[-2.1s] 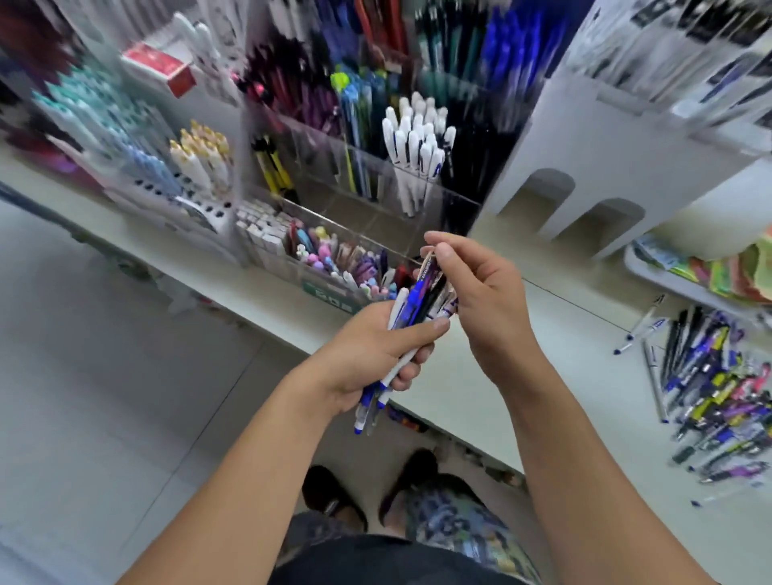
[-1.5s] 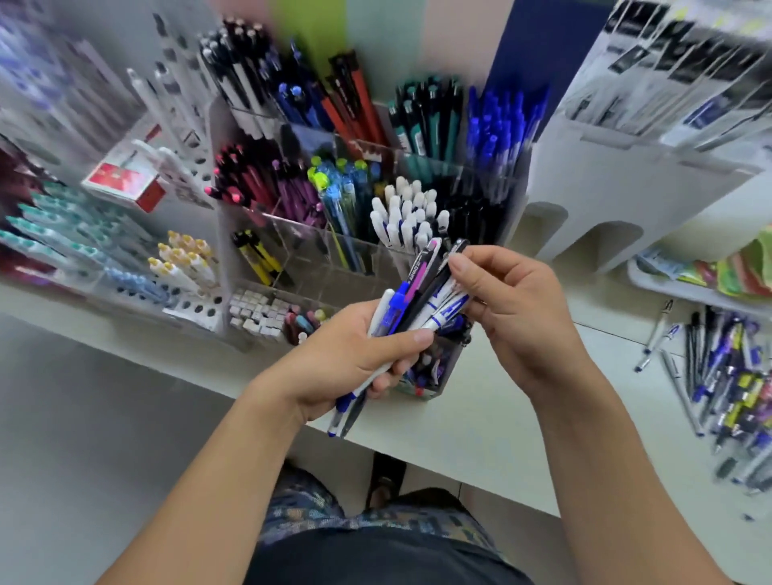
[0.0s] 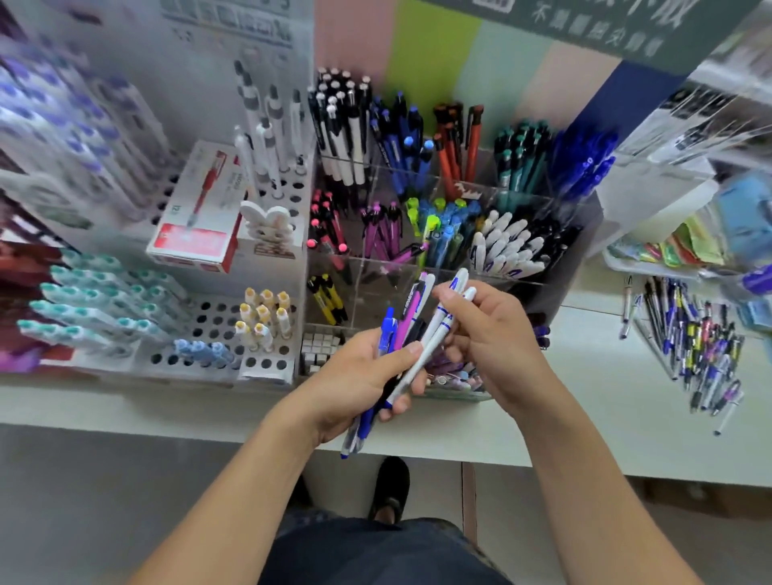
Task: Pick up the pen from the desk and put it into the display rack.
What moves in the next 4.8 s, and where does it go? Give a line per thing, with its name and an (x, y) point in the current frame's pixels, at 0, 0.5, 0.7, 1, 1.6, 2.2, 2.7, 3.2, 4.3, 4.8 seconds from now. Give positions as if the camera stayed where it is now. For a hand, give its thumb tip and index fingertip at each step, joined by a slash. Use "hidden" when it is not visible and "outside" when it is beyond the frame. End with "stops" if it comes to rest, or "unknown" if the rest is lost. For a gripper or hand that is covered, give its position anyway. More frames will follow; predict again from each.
blue retractable pen: (375, 374) (380, 383) (381, 382) (380, 384) (342, 370) (305, 367) (382, 348) (449, 315) (446, 319) (430, 331)
bunch of white pens with blue clips: (429, 340) (453, 339) (449, 340) (451, 341) (586, 290) (426, 288) (552, 254) (576, 253) (526, 249) (518, 253)
magenta and black pen: (403, 328) (415, 342) (414, 341) (413, 339) (352, 319) (314, 316) (401, 297) (469, 273) (466, 278) (451, 283)
slim black pen: (396, 368) hidden hidden hidden hidden (316, 385) hidden hidden hidden (436, 342)
left hand: (424, 343)/(427, 362) (439, 360)/(441, 377) (432, 348)/(443, 365) (425, 349)/(431, 364) (373, 319)/(376, 337) (333, 327)/(328, 332) (421, 313)/(421, 324) (483, 296)/(482, 251) (485, 298)/(490, 251) (467, 307)/(478, 287)
right hand: (441, 292)/(433, 306) (439, 301)/(444, 323) (440, 300)/(438, 308) (445, 297)/(438, 309) (614, 253)/(602, 263) (420, 256)/(417, 266) (552, 215)/(549, 227) (564, 217)/(563, 229) (531, 226)/(525, 219) (483, 275)/(510, 213)

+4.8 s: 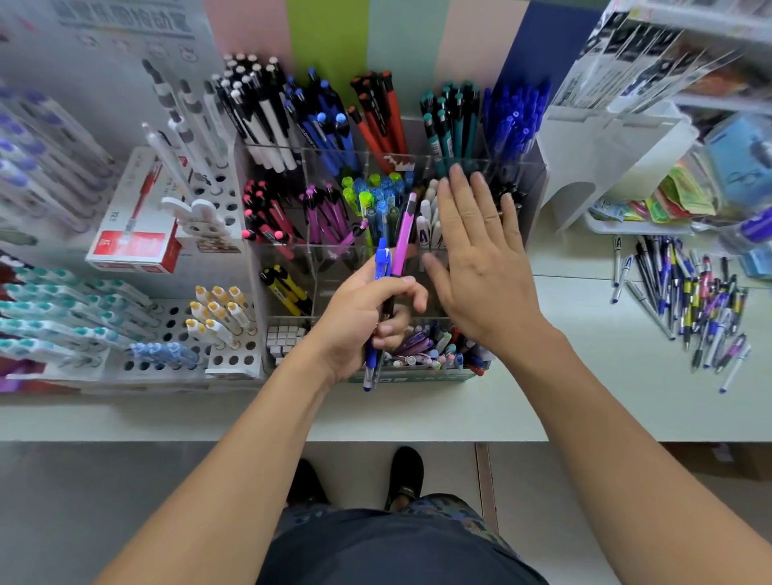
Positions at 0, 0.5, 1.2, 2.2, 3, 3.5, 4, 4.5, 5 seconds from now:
blue retractable pen: (378, 309) (308, 341) (262, 350) (393, 269) (363, 319) (400, 269) (422, 288) (393, 256) (580, 111)
magenta and black pen: (398, 259) (359, 285) hidden (342, 220) (342, 220) (342, 220) (342, 220) (342, 220) hidden
slim black pen: (385, 320) (316, 349) (282, 341) hidden (378, 318) (592, 193) (511, 216) hidden hidden
white pen with blue clip: hidden hidden (277, 326) (439, 226) hidden hidden hidden hidden hidden
left hand: (411, 281)/(422, 259) (340, 294)/(346, 300) (290, 304)/(298, 295) (412, 260)/(421, 222) (390, 293)/(426, 280) (434, 249)/(443, 254) (420, 270)/(452, 268) (345, 296)/(341, 281) (439, 199)/(445, 188)
right hand: (430, 248)/(448, 180) (373, 241)/(384, 225) (292, 244)/(304, 246) (449, 214)/(453, 212) (434, 246)/(446, 227) (654, 143)/(663, 138) (532, 209)/(530, 190) (414, 240)/(409, 224) (615, 102)/(610, 74)

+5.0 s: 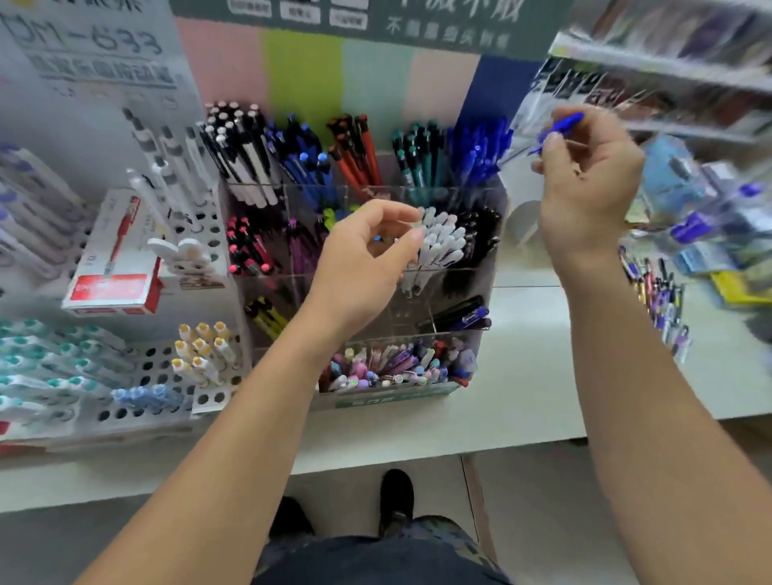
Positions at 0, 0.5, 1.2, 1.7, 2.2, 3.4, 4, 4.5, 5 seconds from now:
blue retractable pen: (531, 145) (484, 159) hidden hidden hidden hidden hidden hidden hidden
blue retractable pen: hidden hidden hidden hidden hidden (661, 346) (547, 376) (541, 384) (566, 384)
bunch of black pens: hidden hidden hidden hidden hidden (665, 339) (547, 365) (545, 369) (566, 370)
slim black pen: hidden hidden hidden hidden hidden (638, 332) (588, 366) (545, 319) (584, 314)
slim black pen: hidden hidden hidden hidden hidden (503, 300) (503, 300) (532, 292) (554, 307)
pile of assorted pens: (657, 299) (657, 299) (657, 299) (657, 299) (653, 289) (637, 293) stops
left hand: (417, 226)/(423, 216) (446, 250)/(455, 242) (662, 369)/(641, 358) (624, 298)/(570, 284) (632, 298)/(598, 295) (675, 346)/(671, 348) (559, 365)/(559, 360) (553, 352)/(553, 368) (573, 354)/(576, 366)
right hand: (559, 137)/(552, 114) (502, 171)/(509, 130) (695, 380)/(694, 376) (679, 341)/(679, 346) (676, 313)/(684, 321) (630, 290)/(622, 293) (571, 353)/(578, 357) (529, 307)/(537, 304) (564, 308)/(569, 309)

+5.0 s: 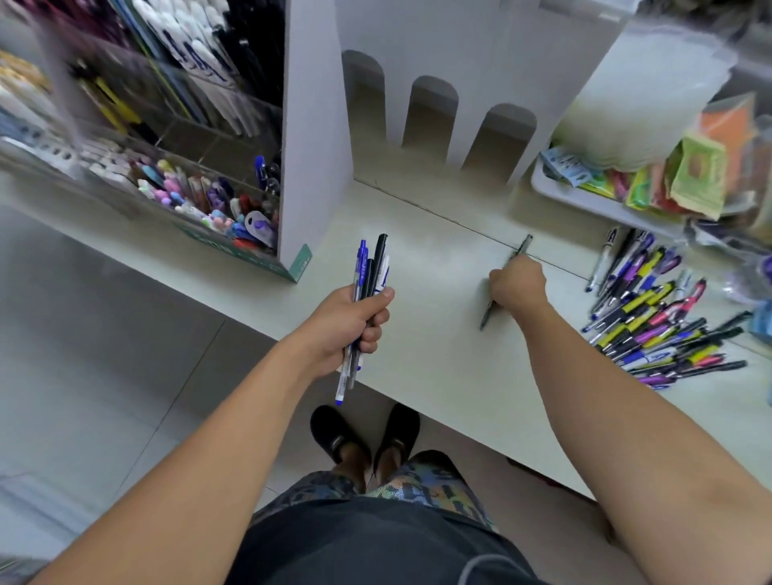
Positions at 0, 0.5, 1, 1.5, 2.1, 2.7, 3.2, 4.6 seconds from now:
blue retractable pen: (355, 311) (251, 323) (43, 337) outside (53, 247) (75, 133) (80, 73) (95, 97)
bunch of black pens: (368, 299) (273, 302) (81, 306) outside (92, 232) (145, 152) (183, 104) (260, 44)
slim black pen: (504, 285) (293, 281) (32, 293) outside outside (66, 119) hidden hidden
slim black pen: (508, 277) (323, 267) (172, 272) (63, 283) (168, 262) (197, 181) hidden hidden
pair of white pens with blue clips: (376, 287) (263, 299) (41, 295) outside outside (56, 110) (69, 52) (90, 90)
white pen with blue clip: hidden hidden hidden hidden hidden hidden (56, 113) (75, 135)
left hand: (394, 290)/(381, 301) (310, 311)/(304, 306) (85, 303)/(101, 315) outside (91, 257)/(64, 269) (93, 118)/(113, 146) (125, 87)/(86, 103) (126, 96)/(138, 118)
right hand: (501, 274)/(505, 279) (283, 278)/(282, 300) (73, 313)/(72, 269) outside (50, 194)/(69, 199) (106, 105)/(113, 114) (164, 37)/(145, 55) outside

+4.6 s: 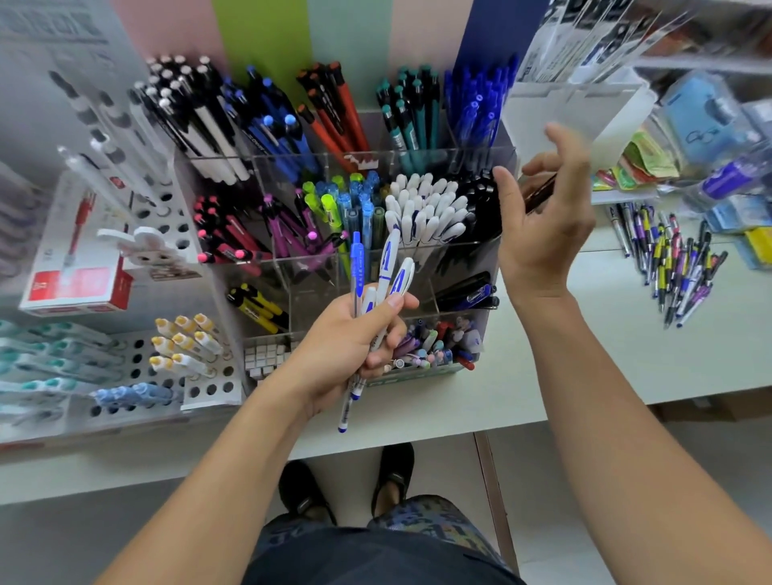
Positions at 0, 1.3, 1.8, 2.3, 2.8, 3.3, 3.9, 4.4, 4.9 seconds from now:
blue retractable pen: (356, 311) (254, 328) (181, 363) (250, 350) (215, 326) (255, 292) (271, 283) (311, 236) (546, 53)
bunch of black pens: (525, 205) (494, 226) stops
pair of white pens with blue clips: (380, 308) (295, 333) (299, 300) (294, 307) stops
white pen with blue clip: (356, 356) (262, 393) (223, 421) (268, 415) (332, 271) hidden hidden hidden hidden
left hand: (399, 295)/(415, 308) (306, 320)/(314, 354) (225, 362)/(237, 357) (278, 375)/(309, 358) (243, 321)/(276, 328) (256, 310)/(280, 316) (268, 290)/(295, 296) (312, 264)/(330, 261) (411, 212)/(413, 203)
right hand: (510, 162)/(560, 133) (302, 291)/(300, 256) (306, 300)/(305, 293) (268, 338)/(269, 340) (344, 242)/(349, 244) (307, 294)/(289, 278) (323, 317)/(302, 312) (325, 232)/(319, 227) (567, 16)/outside

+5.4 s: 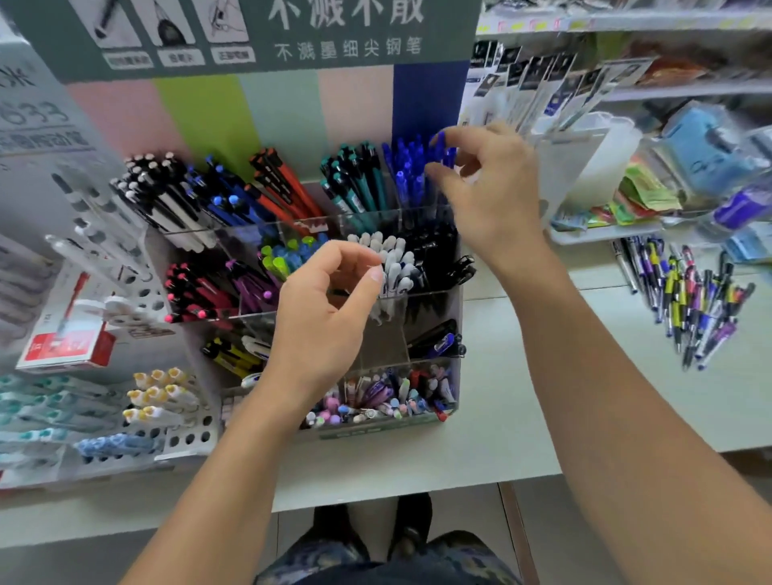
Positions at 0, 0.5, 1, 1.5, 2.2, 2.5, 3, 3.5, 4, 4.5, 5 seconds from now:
pile of assorted pens: (682, 296) (682, 296) (682, 296) (682, 296) (670, 302) (650, 306) (637, 311) (637, 310) (627, 307) (644, 303) (691, 306)
bunch of magenta, yellow and white pens: hidden hidden hidden hidden hidden hidden hidden hidden hidden (598, 310) (640, 318)
left hand: (377, 268)/(384, 266) (390, 276)/(397, 273) (542, 325)/(552, 324) (711, 346)/(664, 309) (664, 258)/(622, 248) (638, 282)/(608, 268) (642, 306)/(586, 289) (654, 343)/(597, 300) (622, 315)/(586, 305) (600, 319)/(606, 323) (656, 323)/(656, 329)
right hand: (428, 161)/(430, 137) (412, 188)/(427, 144) (622, 314)/(624, 304) (751, 359)/outside (693, 282)/(705, 262) (664, 288)/(661, 262) (720, 307)/(731, 286) (670, 286)/(681, 273) (635, 294)/(665, 271) (644, 307)/(643, 294) (663, 272)/(644, 267)

